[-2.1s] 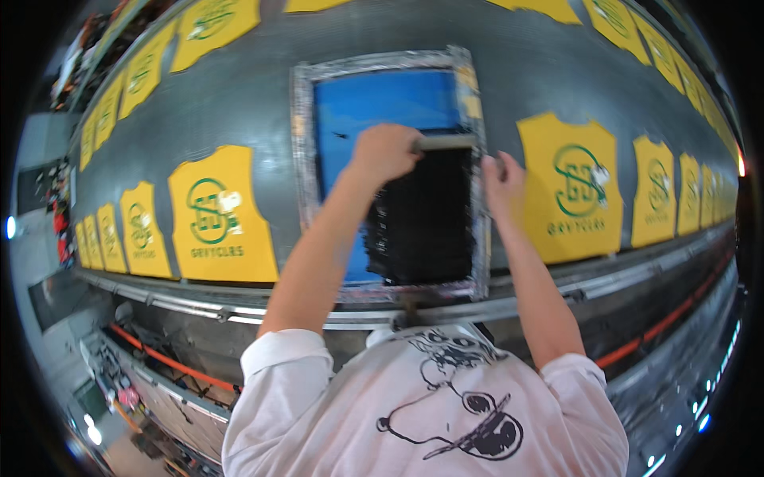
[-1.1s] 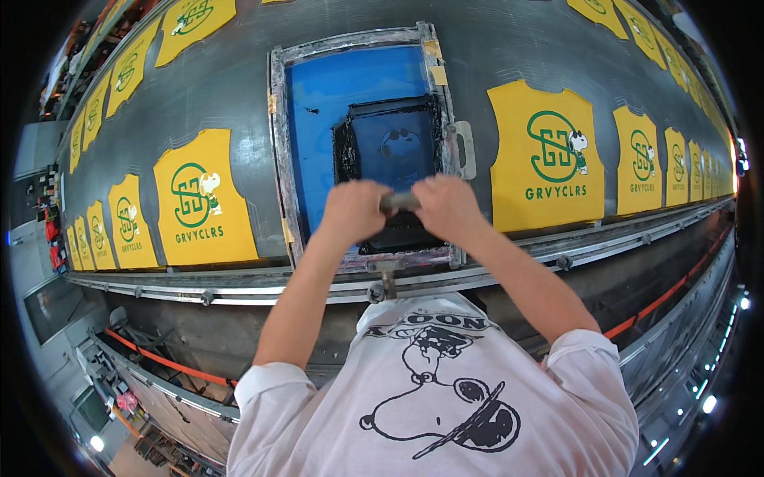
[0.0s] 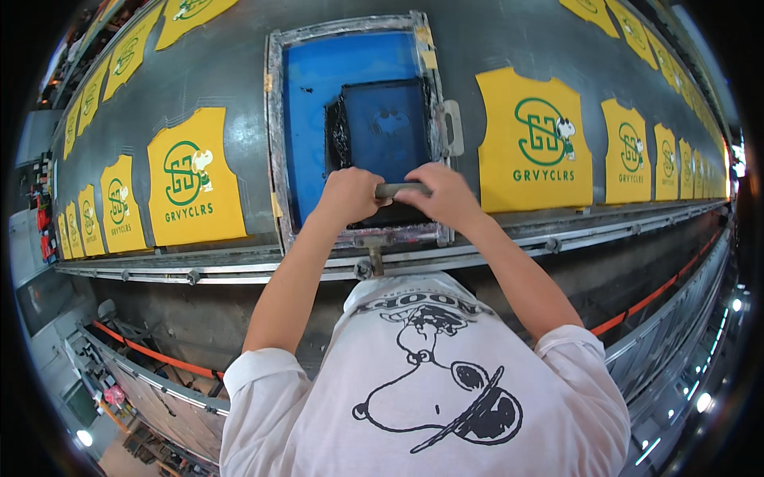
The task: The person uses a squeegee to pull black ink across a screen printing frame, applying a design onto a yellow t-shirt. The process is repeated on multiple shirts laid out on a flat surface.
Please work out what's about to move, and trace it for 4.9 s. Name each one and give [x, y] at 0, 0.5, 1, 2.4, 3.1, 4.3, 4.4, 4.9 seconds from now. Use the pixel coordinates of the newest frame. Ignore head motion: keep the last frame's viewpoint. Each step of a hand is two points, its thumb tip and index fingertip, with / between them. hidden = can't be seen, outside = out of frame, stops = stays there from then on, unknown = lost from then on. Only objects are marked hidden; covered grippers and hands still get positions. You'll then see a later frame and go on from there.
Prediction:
screen printing frame with blue mesh: [358, 129] [365, 135] [365, 120] [215, 162] [209, 168] [183, 170] stops
squeegee with grey handle: [395, 191] [399, 92] [393, 207] [181, 175] [210, 133] [214, 223] [216, 225] [218, 129]
left hand: [383, 201]/[378, 190] [382, 107]/[387, 94] [378, 229]/[391, 205] [185, 185]/[181, 188] [204, 141]/[201, 135] [209, 227]/[210, 218] [210, 232]/[209, 223] [212, 138]/[207, 134]
right hand: [408, 187]/[420, 174] [454, 111]/[456, 115] [452, 89]/[455, 92] [257, 136]/[274, 123] [246, 150]/[258, 135] [223, 224]/[224, 223] [224, 228]/[224, 226] [222, 132]/[229, 123]

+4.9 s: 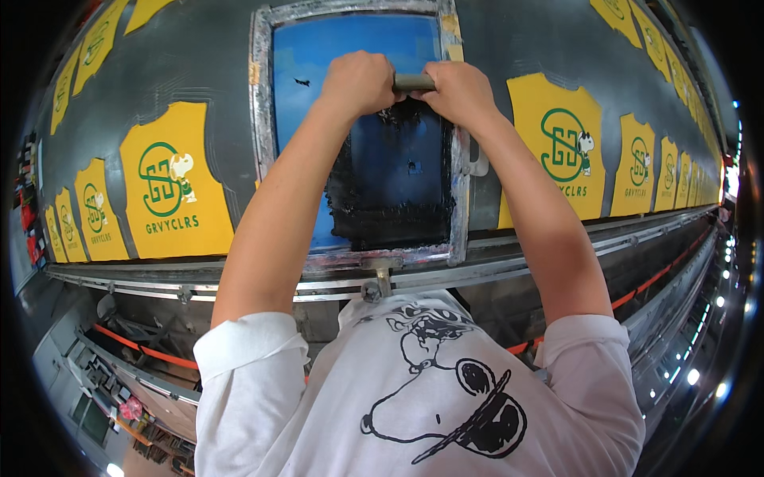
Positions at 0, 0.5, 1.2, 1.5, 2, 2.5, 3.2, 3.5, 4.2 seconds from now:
screen printing frame with blue mesh: [361, 129] [361, 129] [362, 129] [359, 135] [240, 152] [170, 170] [154, 181] stops
squeegee with grey handle: [408, 83] [408, 204] [412, 103] [403, 222] [290, 232] [189, 235] [174, 126] [183, 137] [173, 150]
left hand: [395, 93]/[377, 84] [387, 207]/[384, 198] [391, 119]/[402, 97] [386, 240]/[406, 216] [273, 253]/[279, 221] [178, 251]/[182, 226] [176, 135]/[174, 124] [178, 153]/[172, 145] [170, 163]/[168, 157]
right hand: [417, 90]/[432, 82] [418, 209]/[427, 199] [471, 106]/[470, 106] [469, 97]/[471, 93] [352, 91]/[366, 80] [226, 137]/[243, 121] [172, 135]/[184, 114] [189, 145]/[193, 137] [180, 157]/[180, 151]

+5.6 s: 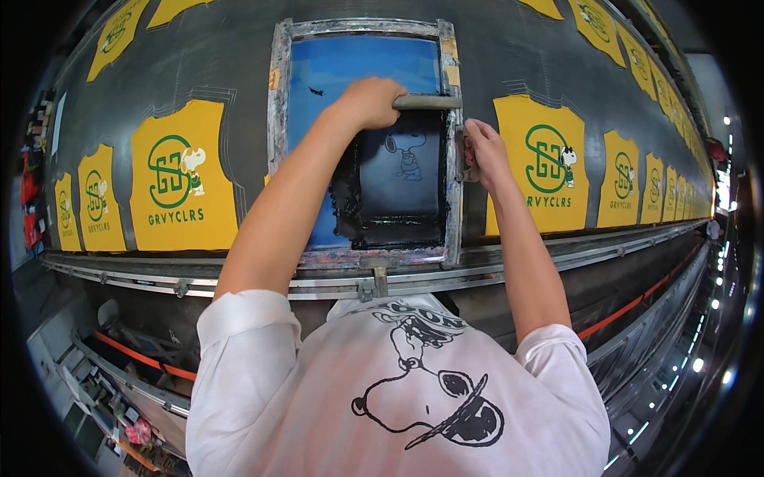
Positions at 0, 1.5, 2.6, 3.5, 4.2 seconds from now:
screen printing frame with blue mesh: [364, 141] [176, 162] [158, 175] stops
squeegee with grey handle: [415, 103] [189, 176] [201, 196] [203, 129] [195, 183]
left hand: [396, 116]/[403, 100] [172, 191]/[182, 168] [193, 205]/[189, 198] [194, 142]/[189, 134] [184, 195]/[181, 188]
right hand: [468, 123]/[465, 123] [250, 131]/[264, 123] [210, 201]/[214, 196] [209, 134]/[219, 125] [241, 155]/[256, 154]

